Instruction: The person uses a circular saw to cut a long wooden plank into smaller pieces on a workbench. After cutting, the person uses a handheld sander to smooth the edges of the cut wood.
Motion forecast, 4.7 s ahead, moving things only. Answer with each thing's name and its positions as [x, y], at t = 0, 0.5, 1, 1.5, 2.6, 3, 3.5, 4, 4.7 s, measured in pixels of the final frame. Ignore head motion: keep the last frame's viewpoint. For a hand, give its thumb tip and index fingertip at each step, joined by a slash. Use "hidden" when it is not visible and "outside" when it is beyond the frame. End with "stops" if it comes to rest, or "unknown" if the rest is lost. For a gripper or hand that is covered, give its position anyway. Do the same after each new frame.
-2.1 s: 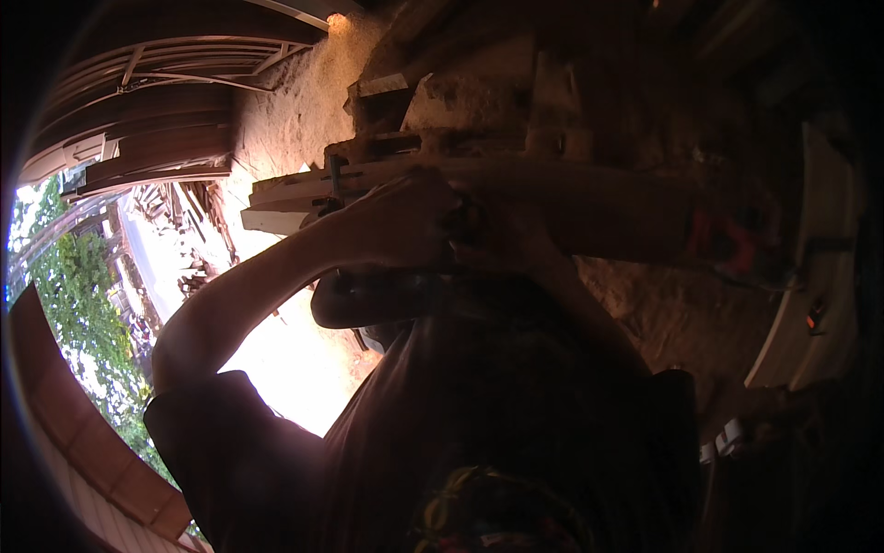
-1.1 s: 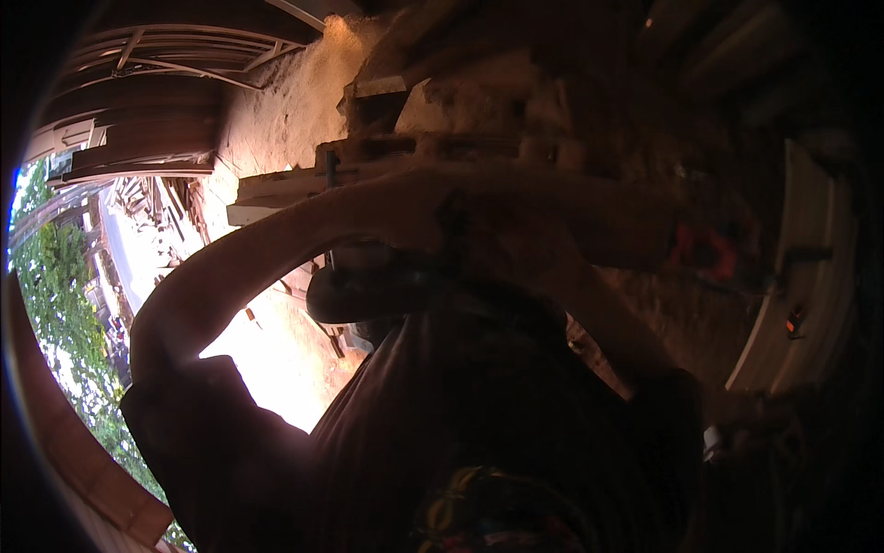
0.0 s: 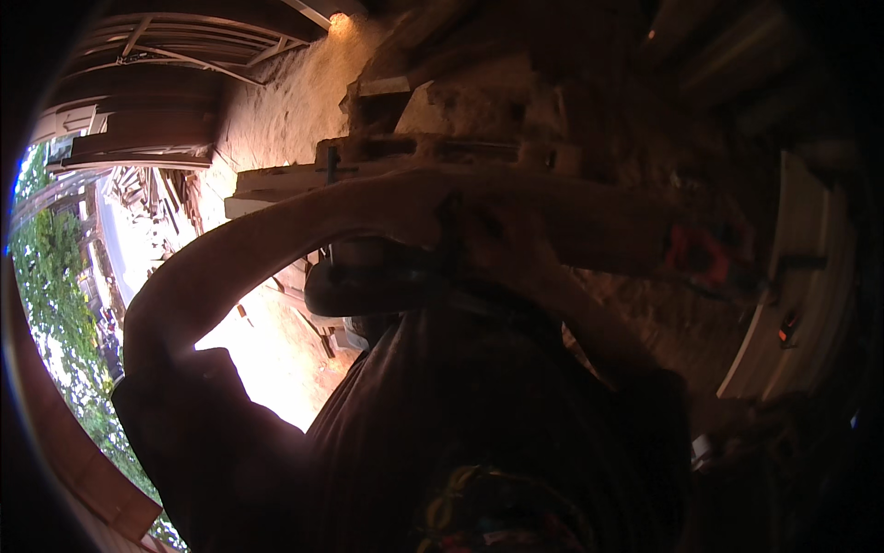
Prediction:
teal and silver circular saw: [398, 270] [398, 270] [401, 270] [403, 269] [405, 263] [381, 261] [395, 219] [382, 221] [374, 244]
left hand: [428, 241]/[455, 209] [431, 240]/[468, 208] [434, 239]/[453, 207] [434, 235]/[480, 197] [432, 231]/[465, 210] [470, 223]/[491, 194] [537, 285]/[528, 234] [425, 344]/[425, 341] [475, 340]/[479, 337]
right hand: [461, 214]/[457, 204] [471, 240]/[461, 216] [461, 233]/[451, 209] [460, 234]/[456, 208] [459, 222]/[460, 201] [419, 307]/[385, 263] [448, 256]/[425, 240] [401, 238]/[408, 223] [385, 263]/[398, 239]

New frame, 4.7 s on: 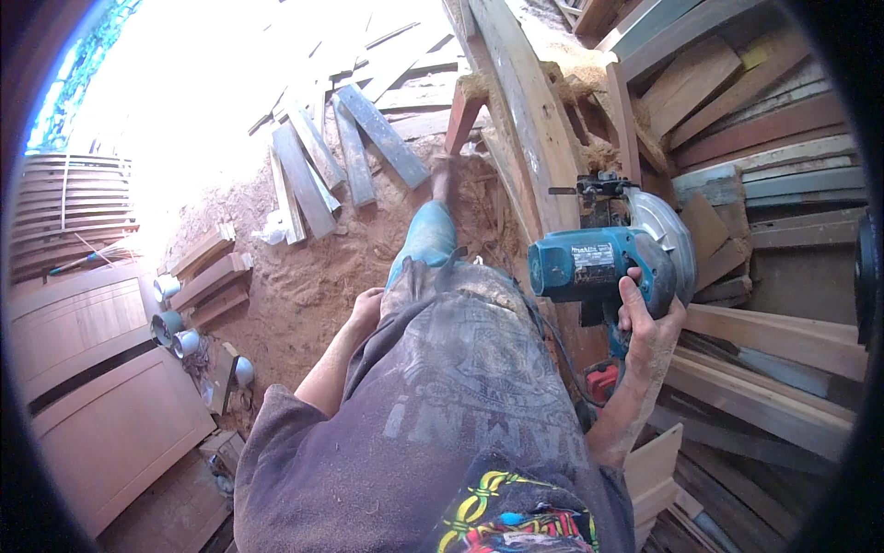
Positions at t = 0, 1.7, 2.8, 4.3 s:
teal and silver circular saw: [622, 256] [565, 295] [561, 287] [557, 270]
left hand: [390, 290]/[391, 290] [628, 353]/[653, 326] [604, 221]/[570, 202] [599, 209]/[548, 194]
right hand: [625, 278]/[630, 276] [541, 334]/[560, 319] [545, 327]/[557, 318] [542, 310]/[555, 305]

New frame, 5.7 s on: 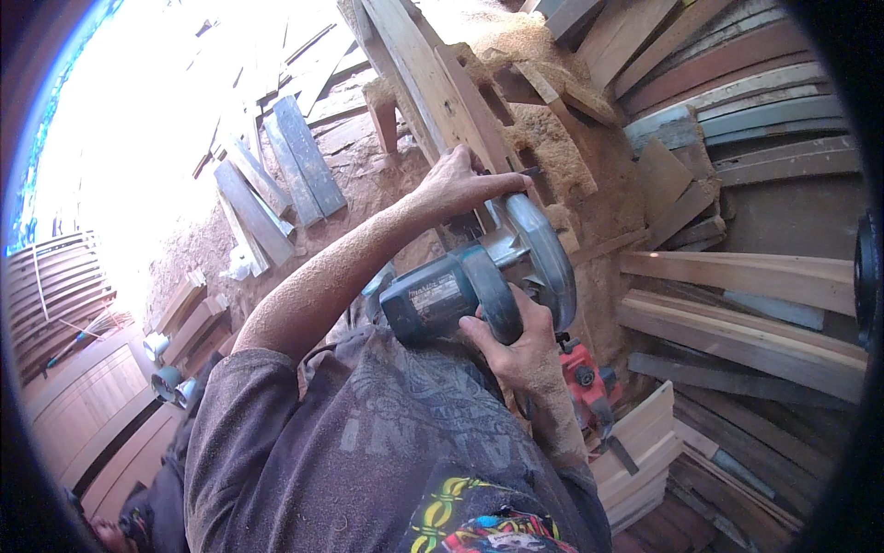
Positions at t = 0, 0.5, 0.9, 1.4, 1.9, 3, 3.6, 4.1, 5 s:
teal and silver circular saw: [486, 270] [484, 264] [482, 262] [482, 261] [480, 258] [481, 261] [482, 259] [482, 258] [478, 251]
left hand: [522, 187]/[474, 177] [519, 182]/[475, 177] [521, 180]/[466, 170] [519, 182]/[469, 174] [519, 176]/[467, 165] [524, 177]/[467, 154] [521, 178]/[465, 159] [513, 176]/[469, 158] [453, 179]/[448, 154]
right hand: [468, 320]/[479, 309] [464, 316]/[477, 306] [463, 313]/[477, 304] [463, 312]/[477, 305] [462, 309]/[477, 304] [468, 308]/[481, 300] [466, 309]/[475, 290] [464, 309]/[471, 287] [458, 304]/[473, 289]

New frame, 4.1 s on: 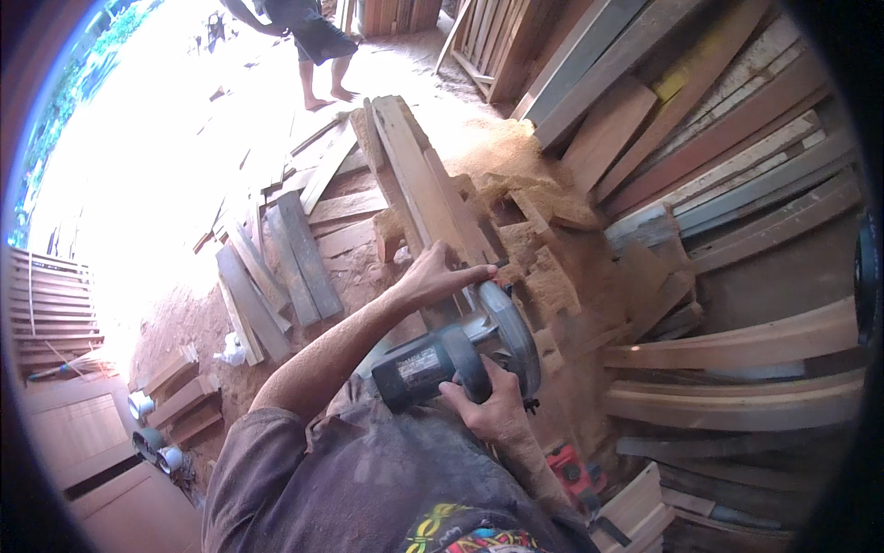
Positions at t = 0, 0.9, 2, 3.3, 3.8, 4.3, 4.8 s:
left hand: [488, 275]/[452, 263] [438, 282]/[434, 260] stops

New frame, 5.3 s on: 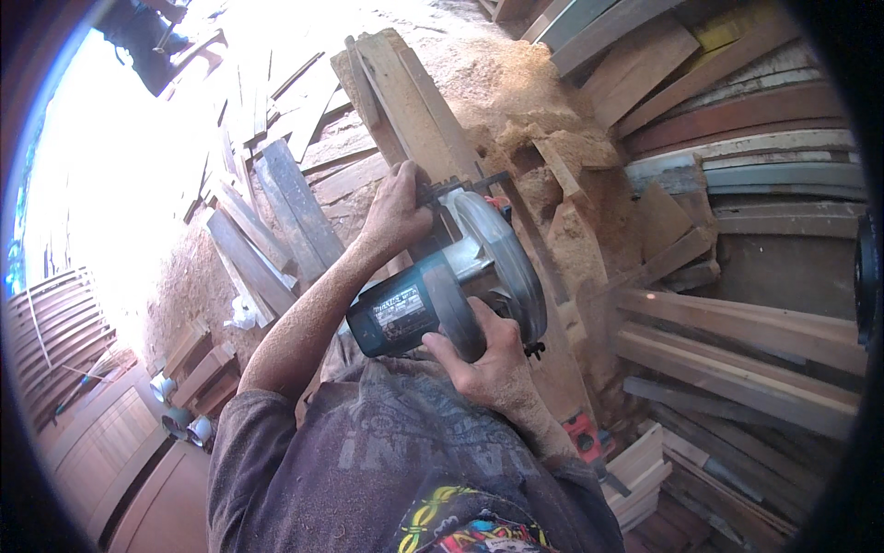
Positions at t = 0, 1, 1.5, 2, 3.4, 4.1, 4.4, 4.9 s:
teal and silver circular saw: [449, 271] [411, 241] [401, 231] [397, 224] [400, 200] [406, 180] [403, 168] [399, 160]
left hand: [421, 205]/[418, 183] [380, 169]/[382, 153] [371, 163]/[376, 144] [381, 157]/[380, 137] [374, 145]/[376, 124] [385, 136]/[384, 117] [381, 129]/[383, 108] [378, 123]/[377, 105]
right hand: [432, 338]/[444, 320] [377, 296]/[398, 252] [368, 289]/[389, 245] [362, 277]/[386, 238] [364, 239]/[379, 211] [373, 225]/[386, 207] [368, 207]/[383, 191] [362, 196]/[377, 182]

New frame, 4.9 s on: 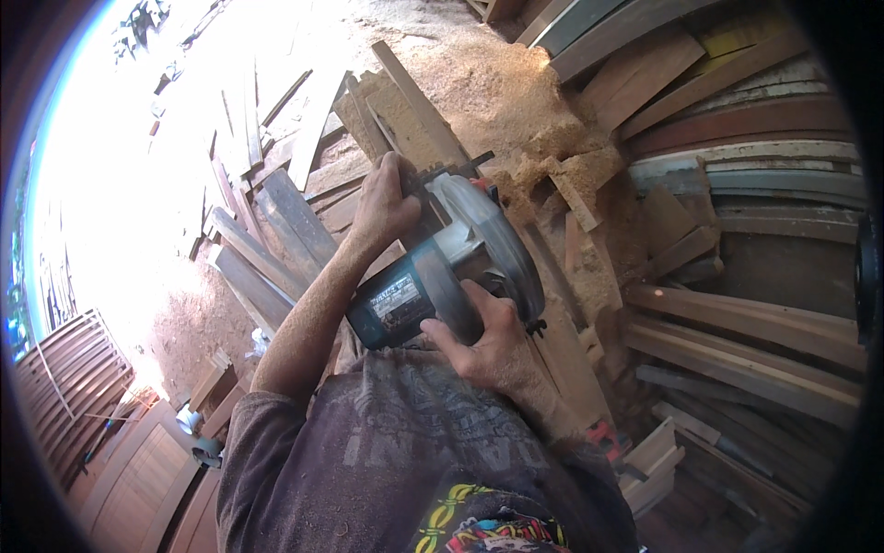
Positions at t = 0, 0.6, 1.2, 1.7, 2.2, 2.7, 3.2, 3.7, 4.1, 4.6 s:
teal and silver circular saw: [446, 256] [440, 247] [434, 237] [428, 227] [424, 219] [418, 208] [411, 197] [402, 187] [392, 179] [382, 171]
left hand: [408, 195]/[403, 171] [407, 186]/[401, 162] [400, 178]/[396, 155] [399, 172]/[391, 147] [396, 165]/[388, 140] [387, 157]/[373, 110] [377, 148]/[369, 101] [380, 141]/[370, 102] [376, 133]/[369, 107] [362, 126]/[364, 105]
right hand: [430, 322]/[438, 301] [423, 314]/[432, 292] [415, 301]/[424, 280] [409, 291]/[416, 267] [404, 283]/[411, 259] [394, 271]/[403, 245] [384, 258]/[392, 232] [372, 245]/[383, 213] [365, 235]/[376, 206] [346, 225]/[360, 192]

